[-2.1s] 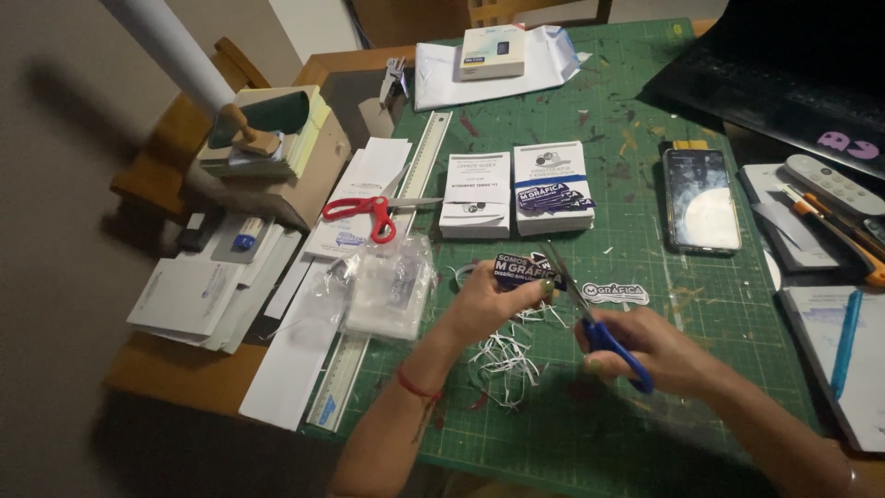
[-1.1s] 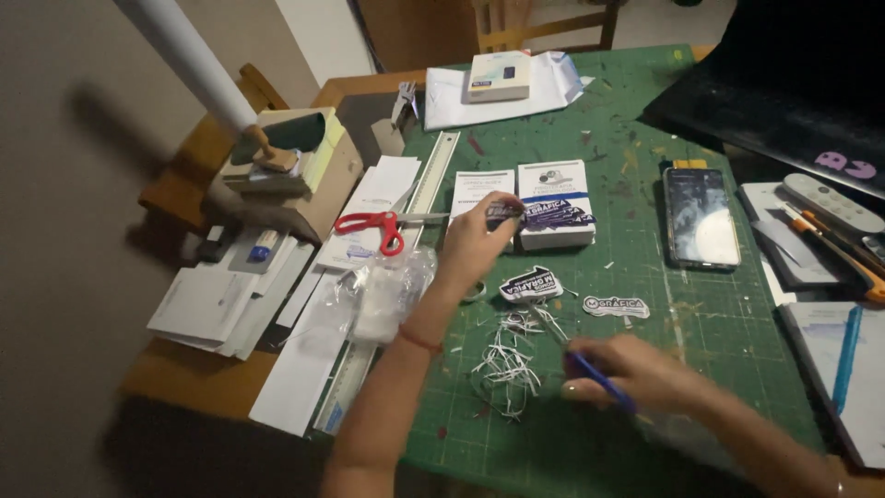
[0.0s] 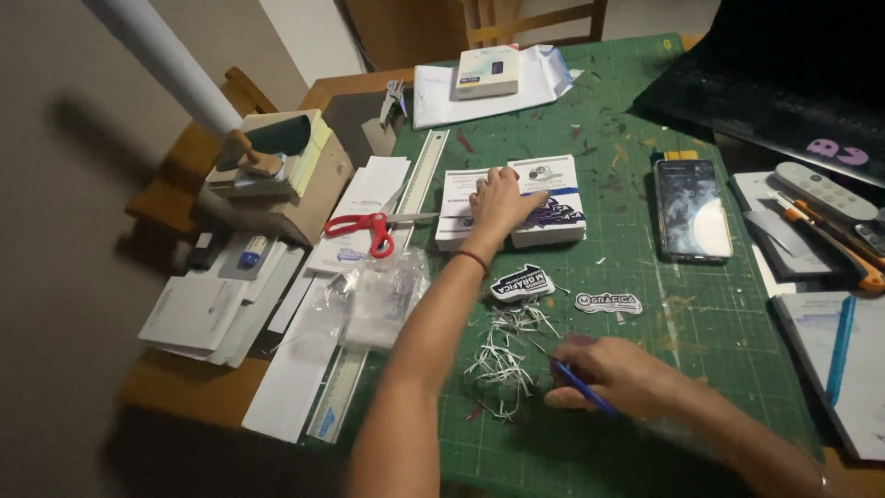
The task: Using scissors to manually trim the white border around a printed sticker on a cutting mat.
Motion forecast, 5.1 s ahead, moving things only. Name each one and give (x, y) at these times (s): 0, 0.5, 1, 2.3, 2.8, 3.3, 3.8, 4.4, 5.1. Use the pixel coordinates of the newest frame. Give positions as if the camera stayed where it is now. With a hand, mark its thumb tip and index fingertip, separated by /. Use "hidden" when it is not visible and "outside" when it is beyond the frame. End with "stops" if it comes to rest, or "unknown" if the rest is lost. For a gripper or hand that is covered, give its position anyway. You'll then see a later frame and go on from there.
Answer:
blue-handled scissors: (561, 368) (560, 370) (570, 353) (565, 356) (563, 355) (566, 355) (571, 342) (581, 325) (580, 335)
dark M Gráfica sticker: (521, 284) (521, 284) (521, 284) (516, 272) (516, 280) (517, 279) (519, 251) (571, 260) (553, 266)
left hand: (548, 193)/(512, 178) (501, 205)/(516, 188) (514, 263)/(507, 258) (508, 270)/(495, 289) (511, 270)/(509, 267) (508, 275)/(506, 268) (501, 255)/(507, 254) (555, 273)/(555, 287) (558, 282)/(549, 304)
right hand: (550, 396)/(560, 385) (551, 397)/(559, 389) (559, 389)/(574, 379) (553, 382)/(561, 380) (553, 384)/(559, 379) (554, 382)/(566, 381) (557, 367)/(563, 364) (557, 364)/(570, 344) (555, 372)/(564, 352)

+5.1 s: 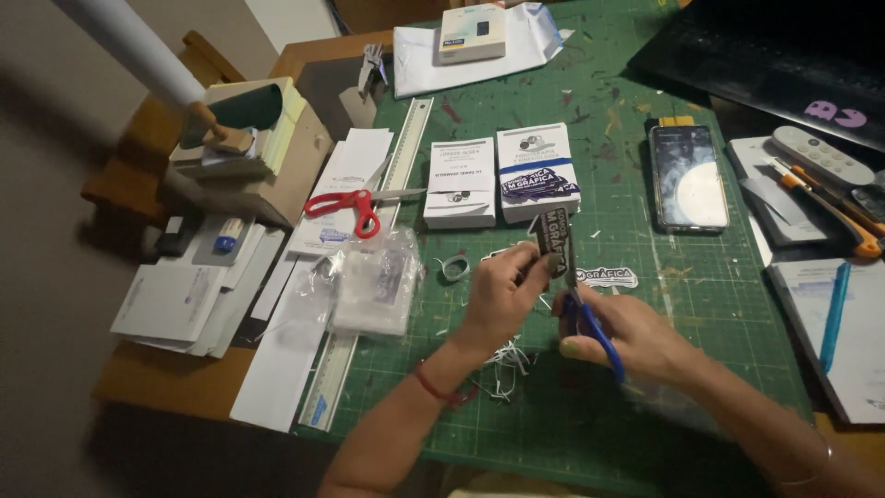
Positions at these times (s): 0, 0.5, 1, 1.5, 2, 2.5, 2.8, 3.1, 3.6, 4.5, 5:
dark M Gráfica sticker: (555, 242) (549, 241) (546, 242) (555, 239) (556, 247) (554, 247) (554, 250) (557, 255) (563, 255) (556, 261) (567, 276)
left hand: (560, 259)/(550, 282) (556, 257)/(550, 283) (548, 258)/(551, 279) (549, 260)/(537, 287) (563, 268)/(549, 301) (561, 267)/(549, 301) (561, 271)/(548, 303) (564, 276)/(544, 311) (576, 279)/(566, 311) (548, 277)/(548, 288) (564, 273)/(565, 298)
right hand: (556, 351)/(564, 329) (558, 342)/(559, 325) (560, 349)/(558, 332) (568, 355)/(566, 341) stops

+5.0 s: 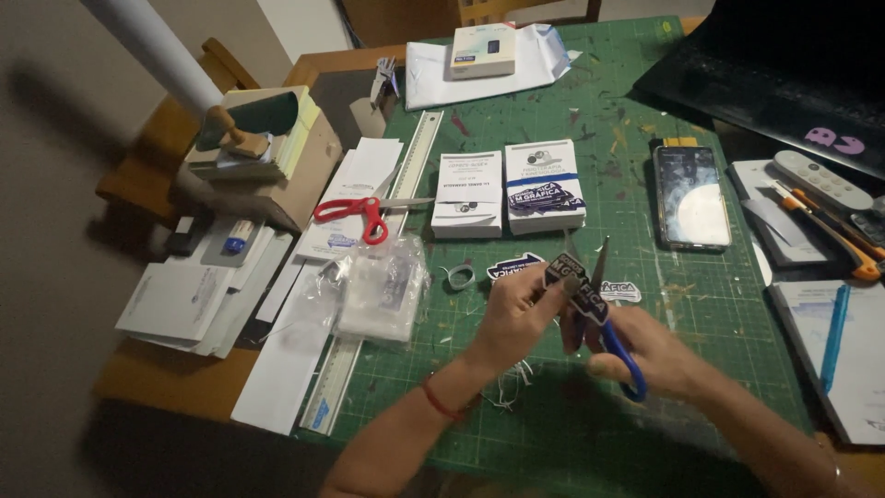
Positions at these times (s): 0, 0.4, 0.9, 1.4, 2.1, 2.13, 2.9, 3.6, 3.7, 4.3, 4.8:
dark M Gráfica sticker: (575, 286) (576, 289) (572, 288) (567, 293) (583, 294) (582, 294) (569, 299) (569, 306) (568, 307) (572, 313) (572, 318)
left hand: (572, 283)/(573, 308) (576, 281)/(572, 304) (568, 281)/(559, 307) (561, 290)/(554, 312) (579, 291)/(572, 318) (580, 292)/(573, 318) (563, 295)/(550, 318) (565, 305)/(549, 326) (565, 304)/(548, 326) (571, 309)/(559, 329) (572, 313)/(560, 333)
right hand: (577, 368)/(574, 353) (585, 370)/(580, 355) (589, 371)/(580, 356) (590, 376)/(586, 359) (584, 366)/(586, 357) (583, 367)/(585, 357) (595, 373)/(586, 356) (588, 370)/(579, 355) stops

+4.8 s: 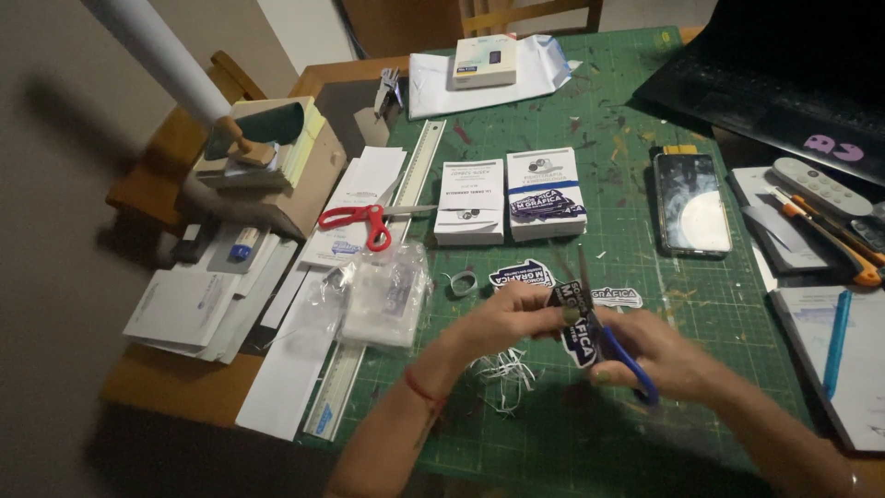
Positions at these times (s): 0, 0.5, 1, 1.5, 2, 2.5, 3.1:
dark M Gráfica sticker: (574, 324) (570, 329) (578, 330) (552, 330) (556, 331) (561, 327) (540, 331)
left hand: (573, 319)/(562, 338) (566, 322)/(556, 340) (576, 326)/(566, 343) (555, 331)/(532, 342) (557, 331)/(539, 342) (561, 324)/(545, 338) (543, 332)/(525, 342)
right hand: (583, 373)/(579, 355) (591, 375)/(585, 359) (586, 371)/(582, 358) (603, 372)/(577, 357) (600, 367)/(580, 362) (587, 372)/(581, 363) (603, 375)/(590, 372)

